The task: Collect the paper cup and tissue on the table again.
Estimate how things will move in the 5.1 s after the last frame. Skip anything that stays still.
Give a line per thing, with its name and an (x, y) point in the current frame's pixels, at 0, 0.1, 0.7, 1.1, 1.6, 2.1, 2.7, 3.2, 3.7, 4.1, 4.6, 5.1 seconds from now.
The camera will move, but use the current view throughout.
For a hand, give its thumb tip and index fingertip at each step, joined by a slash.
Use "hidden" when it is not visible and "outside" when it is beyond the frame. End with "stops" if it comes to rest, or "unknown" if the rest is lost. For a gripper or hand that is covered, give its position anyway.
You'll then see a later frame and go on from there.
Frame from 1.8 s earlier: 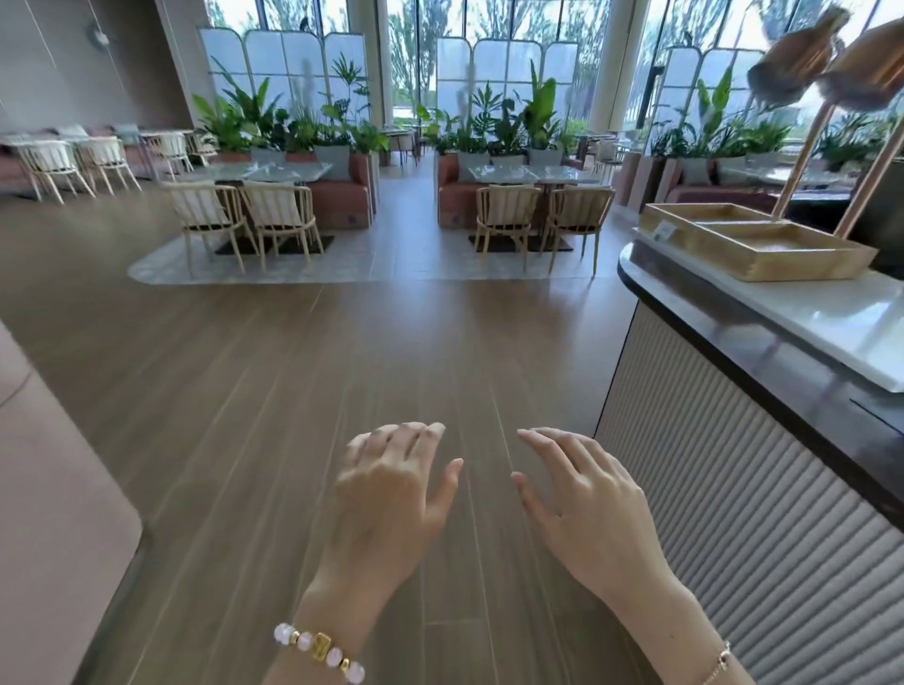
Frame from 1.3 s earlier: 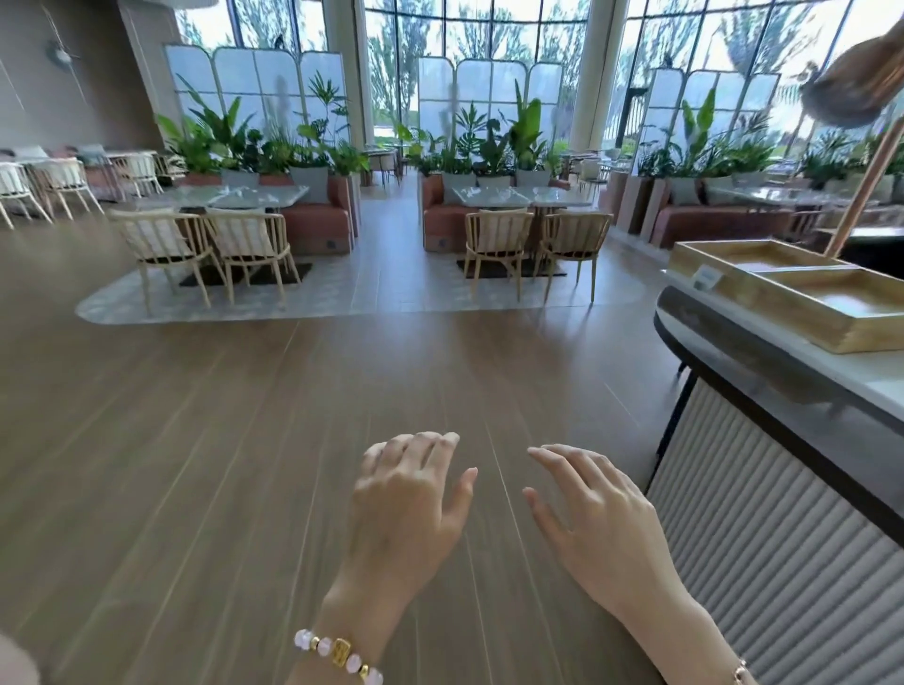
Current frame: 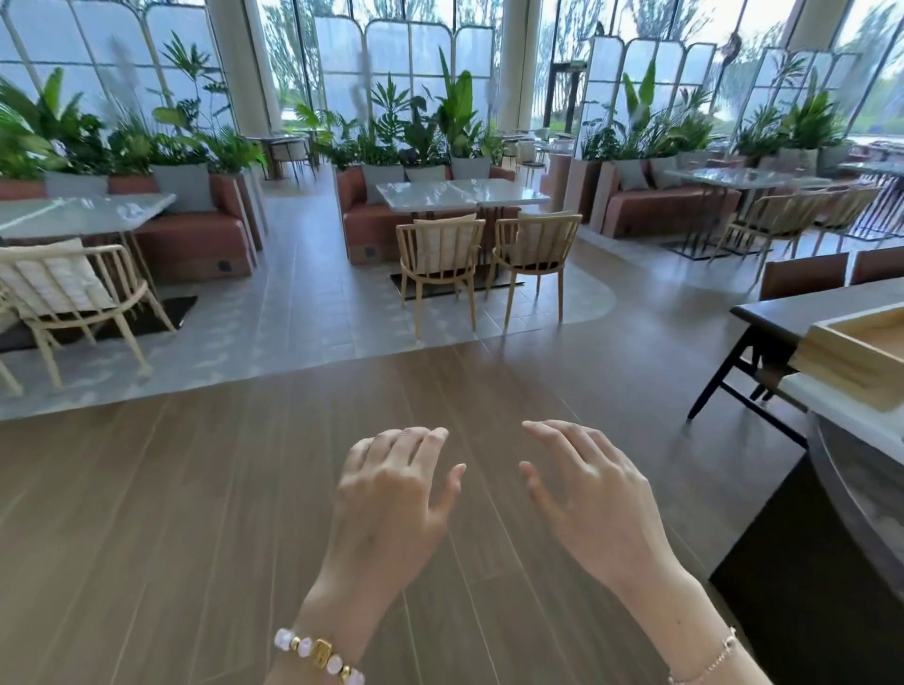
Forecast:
left hand: (457, 467)/(440, 442) (447, 402)/(436, 383) (439, 259)/(432, 252) (454, 218)/(449, 211) (484, 199)/(483, 197) (513, 177)/(514, 180) (560, 171)/(561, 169) (599, 165)/(599, 165) (624, 161)/(625, 161) (645, 155)/(644, 156) (658, 155)/(657, 154) (666, 146)/(665, 147)
right hand: (530, 470)/(532, 434) (509, 408)/(512, 376) (473, 261)/(478, 252) (478, 213)/(481, 209) (500, 197)/(506, 194) (526, 179)/(533, 179) (573, 167)/(579, 168) (610, 167)/(616, 166) (635, 166)/(640, 161) (657, 161)/(661, 155) (669, 158)/(673, 155) (675, 147)/(679, 148)

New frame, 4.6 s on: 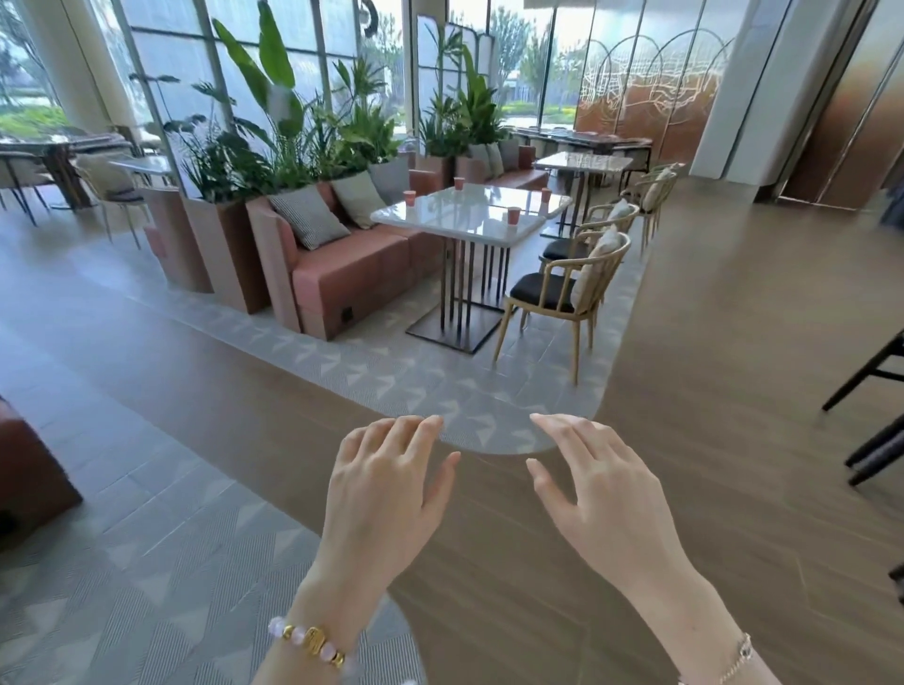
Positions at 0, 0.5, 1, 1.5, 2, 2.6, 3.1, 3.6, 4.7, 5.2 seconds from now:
left hand: (450, 451)/(438, 423) (414, 269)/(408, 265) (420, 216)/(414, 218) (420, 200)/(417, 203) (413, 174)/(412, 177) (427, 169)/(425, 165) (444, 170)/(443, 168) (456, 168)/(457, 168) (482, 183)/(484, 189) (485, 186)/(486, 192)
right hand: (532, 464)/(539, 424) (456, 273)/(462, 267) (447, 218)/(451, 218) (442, 202)/(445, 202) (429, 181)/(434, 177) (439, 174)/(443, 166) (455, 170)/(459, 167) (465, 173)/(471, 170) (489, 187)/(495, 189) (504, 215)/(516, 218)

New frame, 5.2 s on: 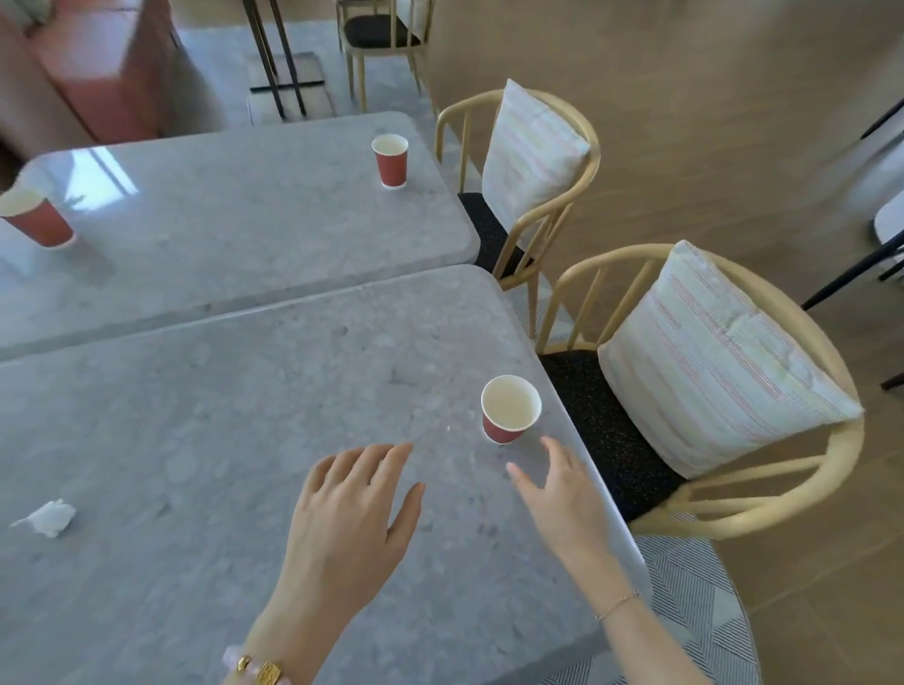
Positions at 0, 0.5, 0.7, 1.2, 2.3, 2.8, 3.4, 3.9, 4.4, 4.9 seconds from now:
red paper cup: (508, 410) (512, 408) (511, 406) (469, 396) outside outside outside outside outside outside
left hand: (415, 483)/(401, 460) (406, 469)/(391, 451) (404, 467)/(389, 449) (353, 454)/(339, 432) outside outside outside outside outside outside
right hand: (508, 465)/(541, 434) (477, 440)/(519, 400) (480, 429)/(512, 397) (436, 431)/(470, 383) outside outside outside outside outside outside

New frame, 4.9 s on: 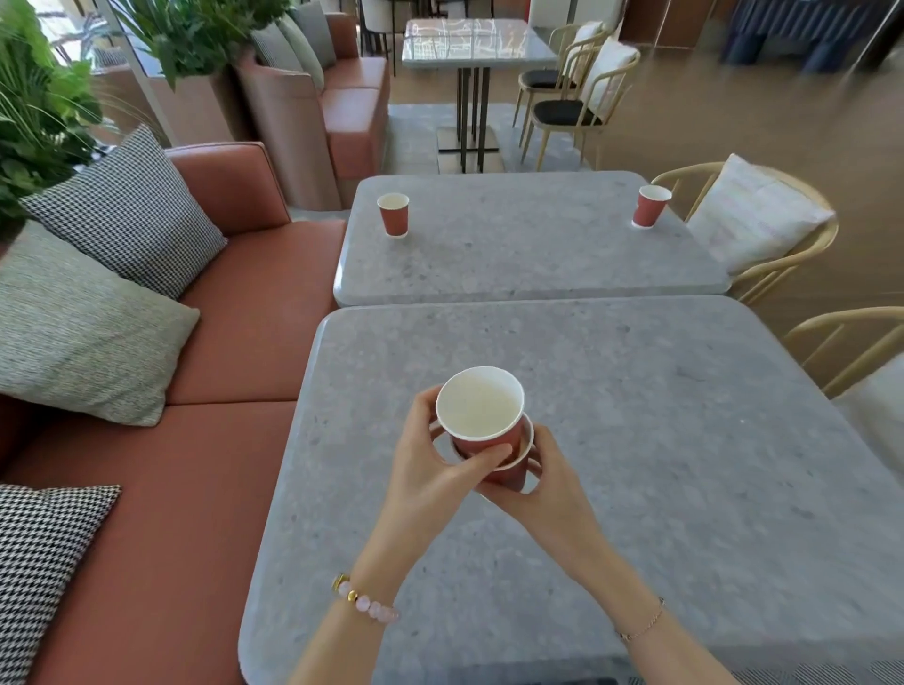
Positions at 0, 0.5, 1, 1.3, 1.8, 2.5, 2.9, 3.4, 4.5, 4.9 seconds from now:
red paper cup: (508, 466) (526, 469) (547, 459) (549, 455) (566, 426) (600, 426) (620, 432) (763, 526) outside outside
red paper cup: (483, 415) (519, 431) (544, 420) (550, 419) (570, 399) (603, 406) (622, 403) (768, 484) outside outside
crumpled white tissue: (439, 410) (439, 410) (439, 410) (439, 410) (439, 410) (457, 419) (490, 389) (610, 432) outside outside
left hand: (512, 454)/(468, 393) (543, 472)/(492, 392) (477, 429)/(467, 403) (470, 442)/(458, 422) (447, 455)/(445, 423) (442, 425)/(453, 414) (489, 407)/(499, 384) (620, 464)/(643, 436) outside outside
right hand: (470, 483)/(496, 426) (499, 482)/(526, 433) (518, 478)/(549, 423) (521, 474)/(554, 421) (539, 446)/(572, 390) (573, 444)/(610, 391) (592, 447)/(635, 394) (718, 531)/(792, 489) unknown

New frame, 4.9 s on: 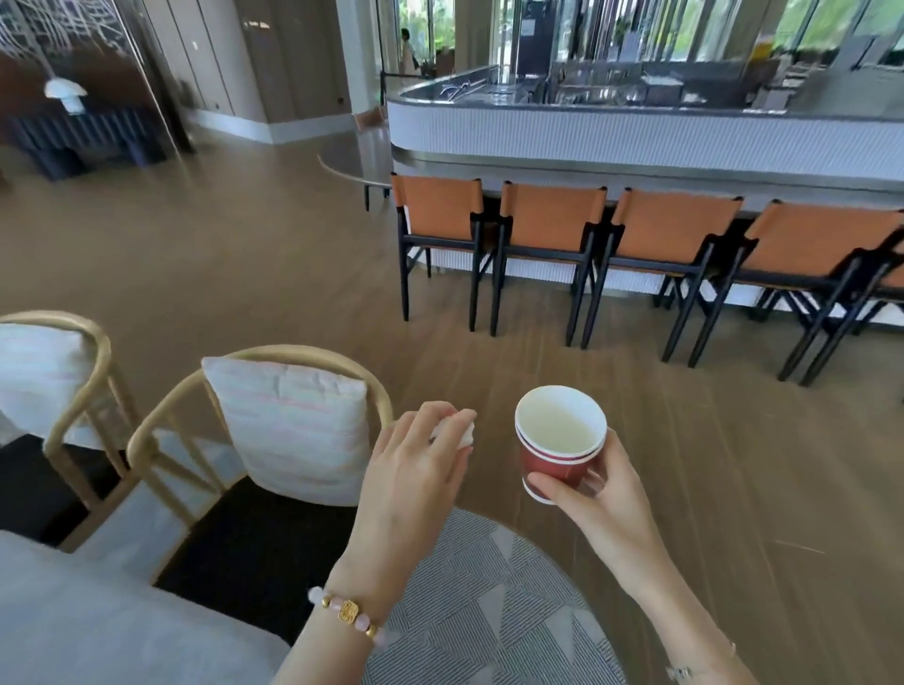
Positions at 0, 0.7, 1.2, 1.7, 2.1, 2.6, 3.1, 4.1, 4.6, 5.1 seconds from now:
red paper cup: (557, 469) (534, 292) (497, 228) (399, 189) (324, 182) (242, 171) (155, 179) outside outside outside
red paper cup: (561, 424) (536, 270) (495, 212) (395, 177) (317, 171) (232, 163) (143, 170) outside outside outside
crumpled white tissue: (462, 434) (477, 273) (455, 219) (363, 182) (292, 176) (214, 170) (122, 177) outside outside outside
left hand: (461, 454)/(467, 419) (476, 293)/(478, 272) (454, 234)/(454, 219) (364, 193)/(360, 181) (294, 186)/(290, 175) (217, 181)/(211, 168) (128, 186)/(118, 176) outside outside outside
right hand: (529, 484)/(559, 427) (517, 301)/(535, 273) (488, 235)/(495, 213) (392, 195)/(394, 178) (320, 189)/(318, 174) (241, 178)/(231, 163) (154, 185)/(144, 172) outside outside outside

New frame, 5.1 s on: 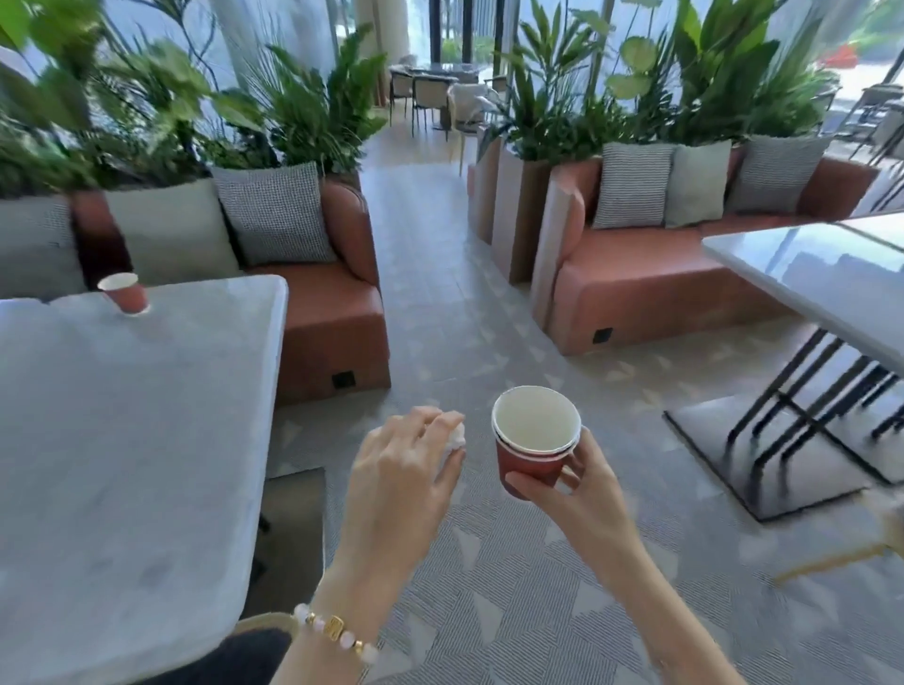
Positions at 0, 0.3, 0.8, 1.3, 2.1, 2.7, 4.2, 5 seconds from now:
red paper cup: (534, 463) (447, 376) (360, 284) (271, 272) (143, 294) (143, 295) (90, 337) (34, 390)
red paper cup: (537, 422) (445, 346) (349, 265) (256, 256) (118, 284) (116, 290) (55, 333) outside
crumpled white tissue: (456, 436) (379, 368) (303, 292) (224, 286) (114, 323) (141, 365) (164, 395) (164, 395)
left hand: (460, 458)/(458, 421) (385, 392)/(379, 359) (313, 310)/(302, 288) (234, 300)/(220, 284) (128, 331)/(109, 321) (151, 368)/(138, 364) (61, 388)/(31, 390) outside
right hand: (504, 487)/(535, 427) (429, 397)/(444, 348) (352, 302)/(350, 262) (266, 283)/(256, 258) (150, 311)/(120, 284) (152, 309)/(115, 288) (106, 350)/(57, 335) (53, 405)/outside

